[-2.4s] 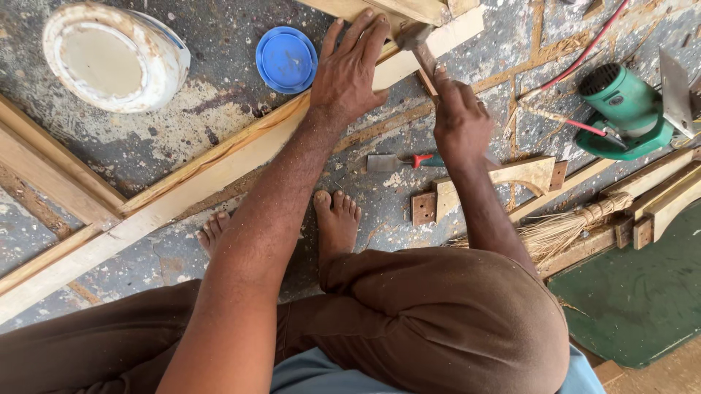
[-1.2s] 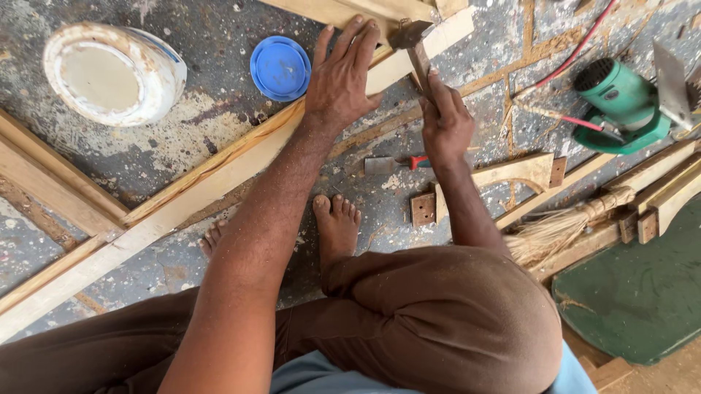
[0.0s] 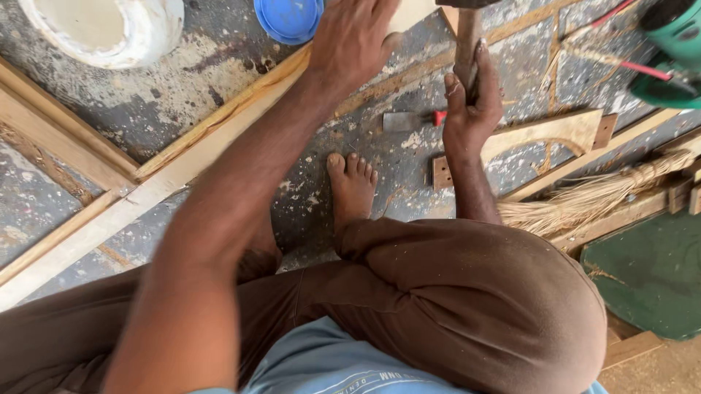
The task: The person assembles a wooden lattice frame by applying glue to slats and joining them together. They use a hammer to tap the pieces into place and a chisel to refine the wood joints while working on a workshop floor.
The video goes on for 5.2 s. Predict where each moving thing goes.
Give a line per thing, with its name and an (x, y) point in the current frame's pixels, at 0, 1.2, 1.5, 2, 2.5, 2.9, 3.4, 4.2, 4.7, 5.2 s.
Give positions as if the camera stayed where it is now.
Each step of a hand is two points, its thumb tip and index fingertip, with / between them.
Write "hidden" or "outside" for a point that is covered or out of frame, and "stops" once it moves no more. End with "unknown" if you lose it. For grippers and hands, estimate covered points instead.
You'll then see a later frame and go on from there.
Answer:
wooden-handled hammer: (467, 46) (469, 75) (471, 72) (455, 80) (469, 67) outside outside outside outside outside
left hand: (399, 39)/(390, 6) outside outside outside outside outside outside outside outside outside
right hand: (455, 75)/(479, 49) (456, 97)/(484, 72) (453, 96)/(484, 73) (440, 102)/(468, 82) (450, 94)/(483, 69) (519, 4)/outside outside outside outside (520, 1)/outside

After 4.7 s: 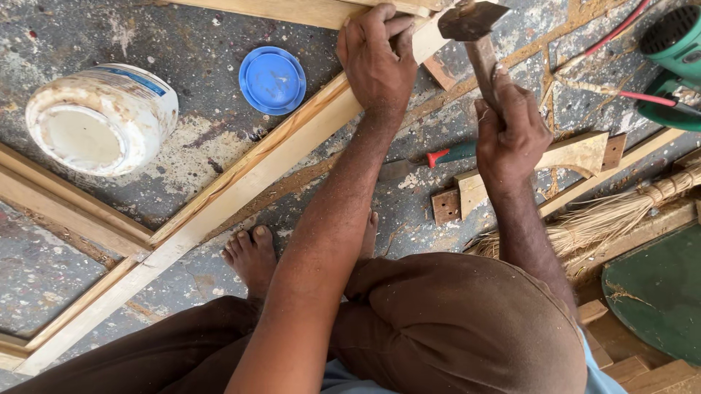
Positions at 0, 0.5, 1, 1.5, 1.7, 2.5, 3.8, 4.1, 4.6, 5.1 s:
wooden-handled hammer: (484, 68) (478, 75) (457, 59) (467, 53) (471, 45) (457, 35) (443, 40) (456, 42) (447, 44) (475, 34)
left hand: (407, 26)/(389, 7) (404, 27)/(388, 9) (400, 24)/(382, 3) (398, 26)/(382, 4) (389, 41)/(381, 1) (401, 66)/(377, 10) (390, 68)/(376, 5) (389, 70)/(376, 8) (391, 68)/(378, 6) (392, 63)/(376, 0)
right hand: (483, 91)/(491, 76) (475, 104)/(494, 79) (466, 80)/(470, 60) (472, 75)/(475, 58) (477, 72)/(482, 58) (465, 57)/(470, 38) (459, 59)/(456, 44) (463, 68)/(463, 52) (462, 60)/(461, 45) (475, 61)/(483, 42)

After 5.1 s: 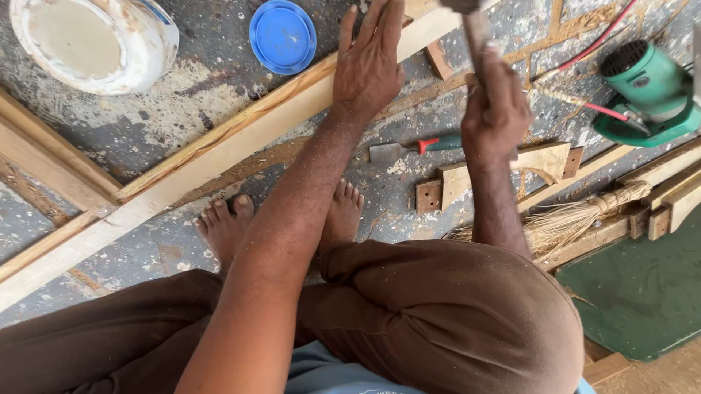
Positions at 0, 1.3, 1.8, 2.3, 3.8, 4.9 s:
wooden-handled hammer: (478, 44) (446, 52) (472, 51) (471, 76) (486, 70) (484, 63)
left hand: (392, 59)/outside (384, 56)/outside (380, 61)/(388, 2) (368, 83)/(358, 85) unknown
right hand: (473, 70)/(485, 53) (460, 73)/(470, 51) (456, 75)/(473, 53) (458, 98)/(487, 72) (471, 91)/(499, 70) (470, 84)/(495, 63)

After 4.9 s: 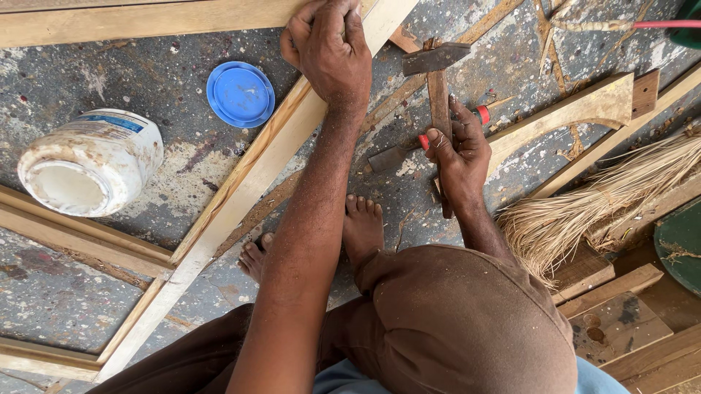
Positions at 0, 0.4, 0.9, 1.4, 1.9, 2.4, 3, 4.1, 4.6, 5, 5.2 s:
wooden-handled hammer: (439, 107) (442, 104) (442, 92) (450, 53) (436, 41) (422, 43) (450, 46) (414, 45) (416, 32) (435, 44) (404, 35)
left hand: (357, 10)/outside (358, 6)/outside outside outside outside (370, 5)/outside (366, 56)/(326, 6) (360, 62)/(330, 9) (361, 61)/(333, 8) (357, 57)/(335, 5) (365, 61)/(336, 6)
right hand: (432, 132)/(452, 102) (435, 131)/(455, 100) (436, 120)/(457, 87) (441, 76)/(461, 47) (436, 53)/(442, 38) (429, 70)/(435, 49) (446, 72)/(451, 55) (414, 67)/(417, 52) (416, 58)/(417, 38) (429, 68)/(424, 58) (410, 65)/(415, 47)

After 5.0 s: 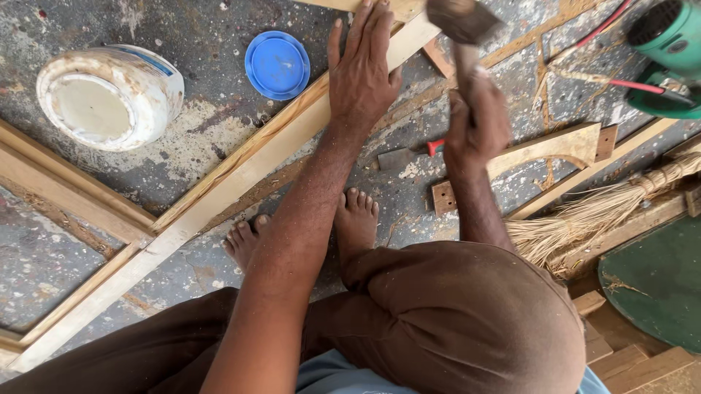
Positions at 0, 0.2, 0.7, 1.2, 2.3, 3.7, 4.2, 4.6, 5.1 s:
wooden-handled hammer: (467, 66) (438, 52) (459, 58) (481, 67) (461, 123) (374, 223) stops
small wooden block: (438, 57) (438, 57) (438, 57) (438, 57) (438, 57) (376, 86) (391, 70) (474, 85) (422, 29)
wooden lattice frame: (203, 208) (203, 208) (203, 208) (203, 208) (203, 208) (43, 202) (25, 202) (15, 212) (11, 219)
left hand: (391, 66)/(385, 13) (398, 70)/(385, 15) (396, 70)/(387, 13) (392, 69)/(391, 18) (401, 71)/(402, 26) (211, 222)/(182, 181) (194, 210)/(175, 175) (191, 207)/(175, 178) (166, 199)/(145, 183)
right hand: (462, 88)/(460, 78) (443, 82)/(450, 66) (459, 83)/(468, 66) (459, 89)/(471, 73) (455, 145)/(476, 121) (371, 98)/(381, 82) (397, 80)/(402, 69) (465, 109)/(476, 103) (423, 62)/(435, 44)

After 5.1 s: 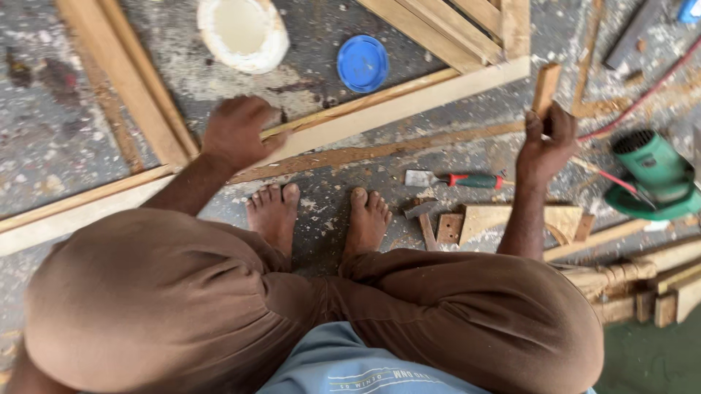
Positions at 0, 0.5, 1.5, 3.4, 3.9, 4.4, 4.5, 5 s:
small wooden block: (544, 92) (575, 99) (552, 46) outside outside (269, 16) (263, 22) outside
wooden lattice frame: (153, 88) (170, 77) (160, 58) (225, 36) stops
left hand: (280, 134)/(271, 113) (142, 49)/(121, 50) outside unknown
right hand: (532, 116)/(549, 106) (562, 127)/(572, 113) (541, 70)/(549, 68) outside (300, 26)/(288, 1) (304, 38)/(302, 22) (297, 59)/(290, 45) (301, 2)/outside

